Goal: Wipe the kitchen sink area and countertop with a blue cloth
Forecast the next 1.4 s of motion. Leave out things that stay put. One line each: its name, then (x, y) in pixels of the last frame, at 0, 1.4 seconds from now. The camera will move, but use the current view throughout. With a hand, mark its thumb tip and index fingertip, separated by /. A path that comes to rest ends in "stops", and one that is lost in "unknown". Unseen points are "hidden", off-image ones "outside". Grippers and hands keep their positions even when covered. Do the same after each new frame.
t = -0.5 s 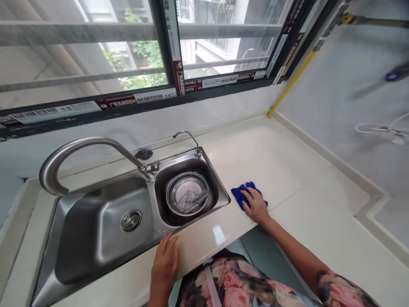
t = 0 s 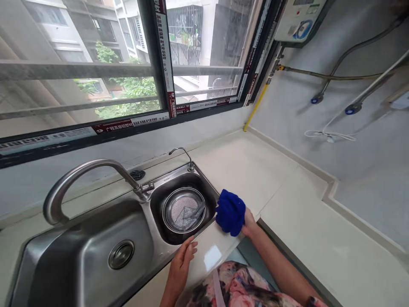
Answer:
blue cloth: (230, 212) (189, 225)
left hand: (190, 245)/(194, 238) (154, 233)/(155, 230)
right hand: (236, 198)/(224, 202) (213, 211)/(213, 216)

